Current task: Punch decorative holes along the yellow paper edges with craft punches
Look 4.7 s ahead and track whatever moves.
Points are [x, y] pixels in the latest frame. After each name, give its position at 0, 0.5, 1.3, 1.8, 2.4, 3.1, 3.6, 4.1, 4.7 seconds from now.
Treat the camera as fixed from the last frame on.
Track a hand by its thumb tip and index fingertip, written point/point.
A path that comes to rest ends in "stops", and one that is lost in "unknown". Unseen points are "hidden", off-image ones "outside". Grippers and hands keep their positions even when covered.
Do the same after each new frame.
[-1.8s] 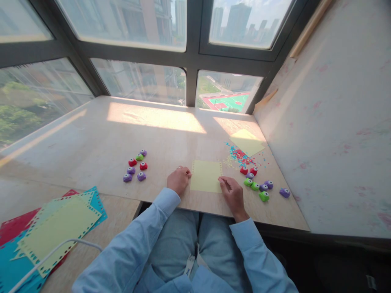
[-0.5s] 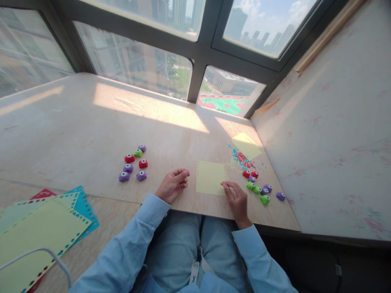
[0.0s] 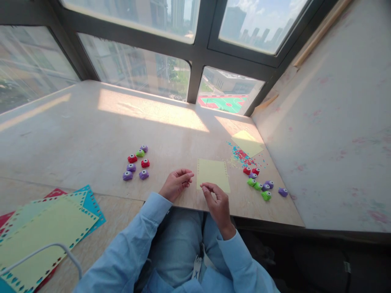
left hand: [194, 174]/[191, 174] [202, 186]/[198, 183] [203, 187]/[199, 184] [202, 186]/[199, 183] stops
right hand: [206, 188]/[202, 187] [202, 190]/[199, 185] [204, 191]/[199, 188] [206, 190]/[203, 189] [227, 185]/[225, 184] [249, 180]/[248, 180] [251, 180]/[249, 182] [249, 180]/[247, 183] [245, 180]/[243, 183]

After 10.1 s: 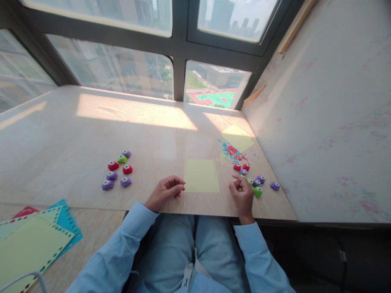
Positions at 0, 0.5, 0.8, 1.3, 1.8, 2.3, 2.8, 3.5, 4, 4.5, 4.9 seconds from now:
green craft punch: hidden hidden hidden hidden hidden [242, 178] [242, 178] [242, 178] [243, 179] [243, 180] [230, 180]
left hand: [184, 186]/[184, 185] [184, 187]/[184, 185] [184, 187]/[184, 185] [186, 188]/[186, 186] [186, 194]/[191, 194] [187, 199]/[192, 198] [186, 199]/[190, 199] [185, 198]/[190, 199] [185, 199]/[190, 199] [185, 195]/[189, 197] [184, 193]/[186, 198]
right hand: [231, 181]/[232, 176] [231, 180]/[233, 175] [236, 179]/[236, 176] [233, 180]/[233, 174] [236, 180]/[233, 176] [218, 181]/[221, 169] [216, 179]/[221, 164] [222, 174]/[226, 163] [230, 177]/[230, 172] [239, 183]/[246, 172] [230, 186]/[232, 175]

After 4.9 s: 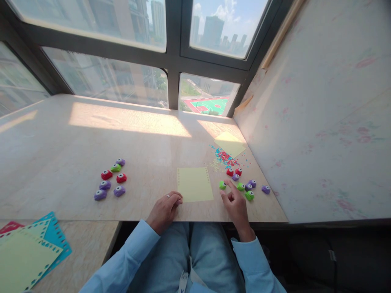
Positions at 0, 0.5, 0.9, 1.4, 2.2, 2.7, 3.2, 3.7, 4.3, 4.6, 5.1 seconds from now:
green craft punch: [223, 186] [221, 183] [221, 183] [221, 183] [221, 182] [217, 184] [216, 184] [216, 185] [214, 184] stops
left hand: [179, 200]/[180, 205] [176, 202]/[179, 207] [178, 203]/[178, 211] [180, 202]/[180, 211] [184, 201]/[180, 210] [202, 199]/[198, 182] stops
right hand: [224, 191]/[226, 181] [224, 190]/[228, 180] [231, 195]/[233, 185] [227, 188]/[227, 173] [221, 186]/[219, 178] [216, 186]/[217, 182] [214, 189]/[218, 180] [215, 189]/[215, 182] [212, 189]/[215, 184] [215, 188]/[214, 181] [214, 188]/[213, 181]

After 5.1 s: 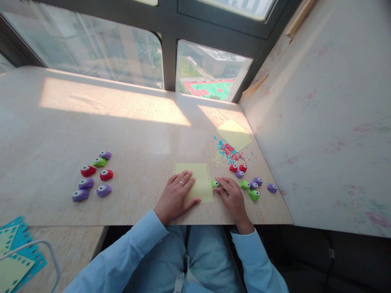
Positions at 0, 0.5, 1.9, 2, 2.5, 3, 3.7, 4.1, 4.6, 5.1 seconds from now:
green craft punch: [215, 184] [213, 181] [212, 185] [212, 185] [211, 186] [211, 186] [211, 186] [211, 187] [219, 177] [222, 180]
right hand: [215, 187]/[214, 178] [211, 184]/[211, 178] [214, 189]/[212, 181] [214, 189]/[212, 181] [215, 181]/[218, 185] [213, 182]/[218, 186] [212, 183]/[220, 188] [212, 182]/[214, 180] [218, 176]/[218, 172] [226, 178]/[222, 174]

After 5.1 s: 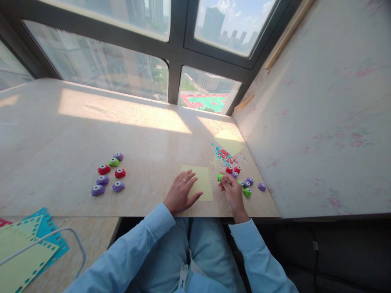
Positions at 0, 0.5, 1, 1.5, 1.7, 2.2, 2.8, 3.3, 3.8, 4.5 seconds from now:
green craft punch: [221, 177] [199, 187] [175, 180] stops
left hand: [201, 193]/[199, 180] [201, 185]/[202, 186] [175, 183]/[175, 179] [175, 184]/[175, 176] [191, 198]/[189, 187] [195, 206]/[195, 198] [191, 196]/[191, 192] [171, 185]/[177, 180] [168, 183]/[177, 179] [173, 183]/[178, 179]
right hand: [223, 175]/[220, 174] [203, 188]/[199, 182] [209, 195]/[206, 189] [216, 196]/[217, 189] [215, 197]/[216, 189] [218, 193]/[215, 189] [210, 184]/[209, 183] stops

